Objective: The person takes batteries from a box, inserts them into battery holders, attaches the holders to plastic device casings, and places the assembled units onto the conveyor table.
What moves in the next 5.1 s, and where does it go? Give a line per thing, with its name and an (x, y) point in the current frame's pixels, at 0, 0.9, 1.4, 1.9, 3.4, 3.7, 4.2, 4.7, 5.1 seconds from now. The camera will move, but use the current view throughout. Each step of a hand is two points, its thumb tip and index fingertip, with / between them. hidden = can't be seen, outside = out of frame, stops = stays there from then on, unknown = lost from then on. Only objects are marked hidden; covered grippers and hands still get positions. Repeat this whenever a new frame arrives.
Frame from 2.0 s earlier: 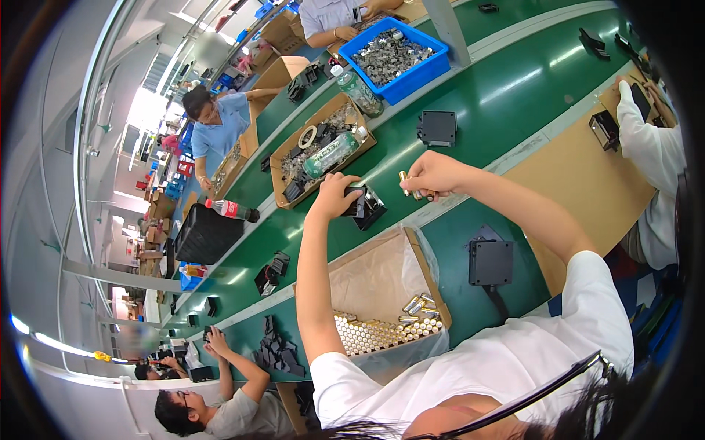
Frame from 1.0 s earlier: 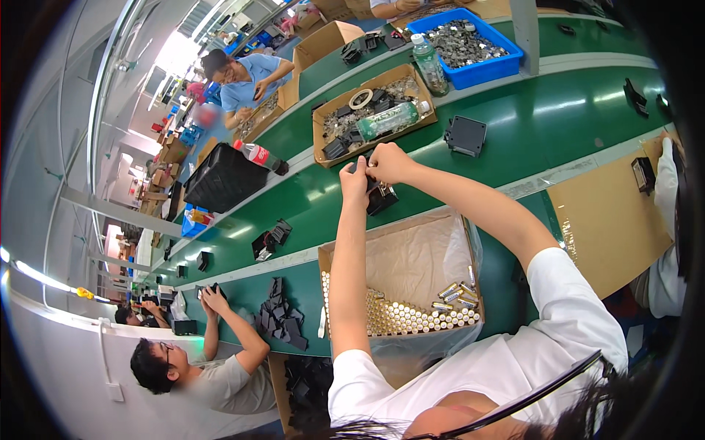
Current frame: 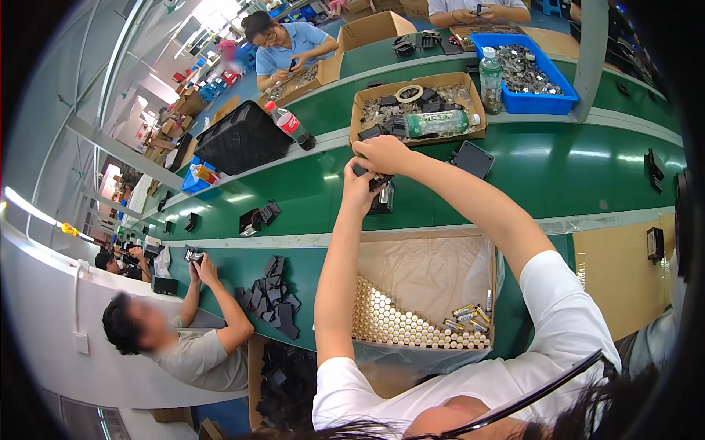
black plastic casing with battery holder: (378, 189) (203, 262) stops
black plastic casing with battery holder: (473, 161) (442, 165) (442, 166) (474, 173) (444, 198) (449, 194) (465, 214) (457, 203) (459, 200)
handful of gold batteries: hidden hidden hidden hidden (447, 318) (442, 294) (454, 230) (459, 156) (465, 169)
left hand: (374, 170)/(360, 157) (440, 184)/(420, 153) (411, 150)/(416, 160) (430, 145)/(449, 170) (425, 181)/(425, 170) (429, 182)/(425, 173) (435, 182)/(440, 170) (438, 171)/(436, 173) (431, 172)/(418, 165)
right hand: (362, 155)/(367, 153) (467, 163)/(457, 149) (441, 188)/(431, 163) (474, 207)/(468, 193) (453, 317)/(455, 301) (451, 294)/(454, 287) (448, 186)/(450, 181) (456, 160)/(457, 160) (460, 175)/(454, 169)

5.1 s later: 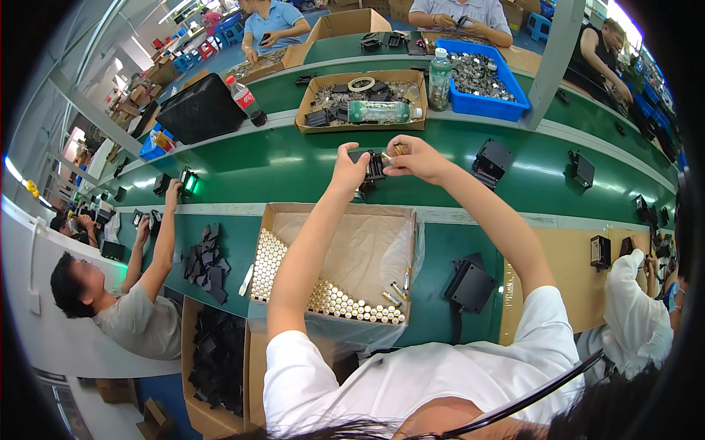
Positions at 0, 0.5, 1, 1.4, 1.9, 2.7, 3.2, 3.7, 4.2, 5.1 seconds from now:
black plastic casing with battery holder: (369, 168) (364, 173) (351, 168) (346, 169) (320, 174) (148, 220) stops
black plastic casing with battery holder: (490, 163) (490, 163) (490, 163) (490, 163) (490, 163) (430, 149) (481, 148) (431, 153) (353, 166) (335, 169)
handful of gold batteries: (394, 153) (373, 151) (358, 162) (352, 162) hidden hidden hidden hidden hidden hidden
left hand: (364, 155)/(354, 148) (357, 157)/(354, 151) (352, 161)/(341, 151) (349, 170)/(335, 153) (322, 166)/(314, 157) (349, 178)/(347, 171) (356, 153)/(357, 154) (369, 136)/(364, 142) (353, 145)/(350, 144) (358, 149)/(353, 145)
right hand: (389, 158)/(384, 152) (373, 153)/(367, 145) (369, 166)/(362, 153) (363, 164)/(358, 157) (324, 164)/(330, 163) (382, 165)/(377, 148) (396, 136)/(390, 152) (384, 143)/(387, 143) (379, 220)/(387, 215) (403, 296)/(401, 277)

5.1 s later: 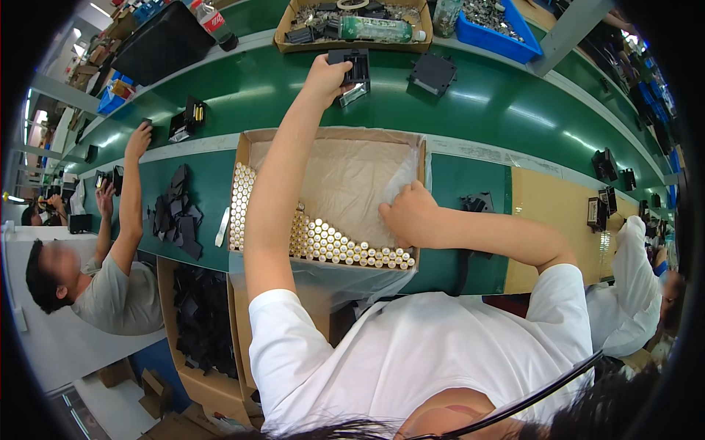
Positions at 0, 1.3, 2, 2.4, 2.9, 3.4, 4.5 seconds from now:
black plastic casing with battery holder: (351, 75) (369, 41) (346, 17) (307, 18) (326, 35) (530, 77) (542, 72)
black plastic casing with battery holder: (432, 73) (432, 73) (432, 73) (326, 45) (379, 53) (496, 154) (461, 174)
left hand: (350, 68)/(343, 64) (332, 73)/(318, 63) (300, 69)/(300, 60) (279, 76)/(279, 68) (282, 75)/(276, 64) (351, 69)/(337, 52) (384, 57)/(392, 58)
right hand: (404, 235)/(401, 213) (400, 228)/(394, 219) (371, 57)/(367, 61) (329, 66)/(337, 70) (376, 86)/(382, 74) (491, 174)/(493, 169) (400, 75)/(406, 71)

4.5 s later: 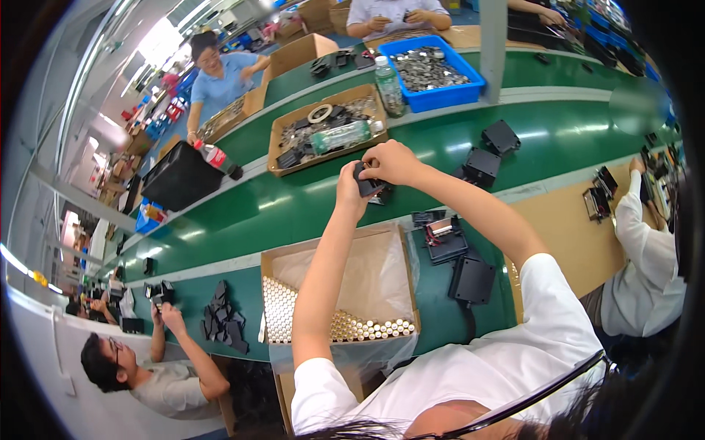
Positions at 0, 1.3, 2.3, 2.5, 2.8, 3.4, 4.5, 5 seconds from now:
black plastic casing with battery holder: (370, 181) (292, 203) (263, 207) (256, 211) (256, 209) (243, 218) (230, 224) (230, 224)
black plastic casing with battery holder: (479, 167) (479, 167) (479, 167) (479, 167) (479, 167) (479, 167) (479, 167) (289, 223)
black plastic casing with battery holder: (500, 137) (500, 137) (500, 137) (500, 137) (500, 137) (500, 137) (333, 187) (346, 174)
handful of gold batteries: hidden (327, 170) (299, 192) (290, 196) (281, 197) (273, 208) hidden hidden
left hand: (353, 162)/(361, 159) (326, 188)/(310, 172) (312, 199)/(275, 184) (305, 199)/(268, 186) (286, 201)/(261, 193) (271, 207)/(254, 198) (278, 228)/(265, 203) (287, 235)/(284, 203)
right hand: (368, 175)/(373, 168) (320, 177)/(324, 170) (307, 191)/(310, 190) (299, 191)/(302, 193) (285, 186)/(287, 188) (274, 201)/(277, 197) (353, 192)/(320, 177) (358, 179)/(344, 166)

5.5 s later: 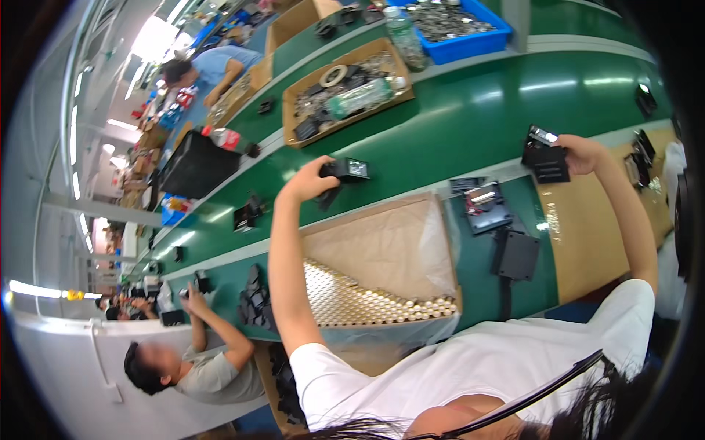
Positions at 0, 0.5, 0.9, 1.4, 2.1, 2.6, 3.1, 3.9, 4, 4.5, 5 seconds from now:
black plastic casing with battery holder: (343, 176) (425, 157) (387, 174) (356, 194) (331, 218) (361, 205) (424, 163) (408, 158) (419, 154) (376, 168) (345, 180)
black plastic casing with battery holder: (545, 156) (564, 184) (561, 179) stops
handful of gold batteries: hidden hidden hidden hidden hidden hidden (466, 228) (397, 169) (395, 167) (373, 150) (347, 158)
left hand: (333, 181)/(334, 166) (390, 145)/(394, 146) (383, 157)/(374, 148) (382, 157)/(379, 145) (353, 153)/(355, 153) (371, 169)/(365, 167) (372, 155)/(378, 146) (366, 121)/(366, 124) (369, 120)/(369, 123) (363, 128)/(356, 128) (350, 134)/(347, 134)
right hand: (553, 142)/(541, 149) (571, 163)/(566, 170) (523, 213)/(512, 192) (453, 296)/(445, 286) (452, 303)/(452, 289) (445, 295)/(446, 290) (419, 206)/(421, 209) (387, 137)/(398, 135) (388, 138)/(399, 135) (381, 141)/(389, 137) (371, 152)/(375, 148)

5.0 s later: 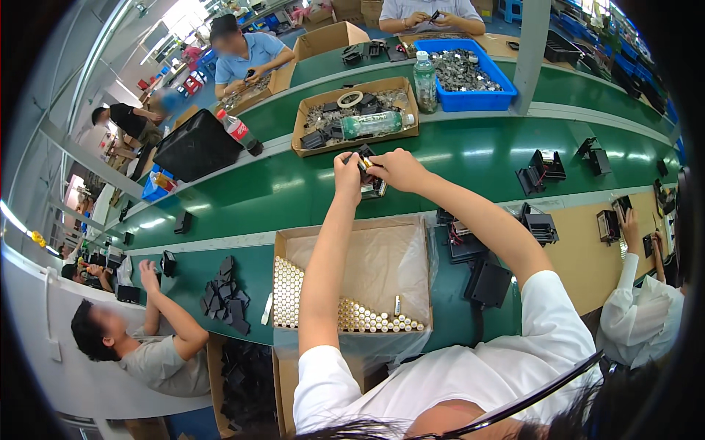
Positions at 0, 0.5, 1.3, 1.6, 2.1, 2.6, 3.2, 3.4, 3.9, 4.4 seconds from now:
black plastic casing with battery holder: (369, 174) (351, 176) (332, 176) (314, 182) (305, 195) (299, 187) stops
black plastic casing with battery holder: (541, 172) (541, 172) (541, 172) (541, 172) (541, 172) (541, 172) (434, 177) (427, 174) (414, 169) (377, 182)
handful of gold batteries: (365, 163) (350, 170) (334, 170) (328, 172) (314, 177) (296, 183) stops
handful of gold batteries: hidden hidden hidden hidden hidden hidden (436, 177) (419, 178) hidden hidden
left hand: (355, 153)/(351, 153) (346, 162)/(336, 158) (333, 169)/(323, 160) (317, 167)/(307, 160) (305, 171)/(288, 164) (369, 177)/(363, 159) (403, 204)/(408, 176) (397, 186)/(396, 167) (392, 160)/(391, 169) (368, 161)/(369, 165)
right hand: (372, 172)/(375, 169) (361, 180)/(360, 154) (333, 163)/(338, 153) (326, 173)/(329, 171) (366, 305)/(367, 300) (403, 293)/(398, 287) (444, 179)/(445, 180) (429, 178)/(430, 179) (411, 162)/(410, 159) (373, 172)/(362, 156)

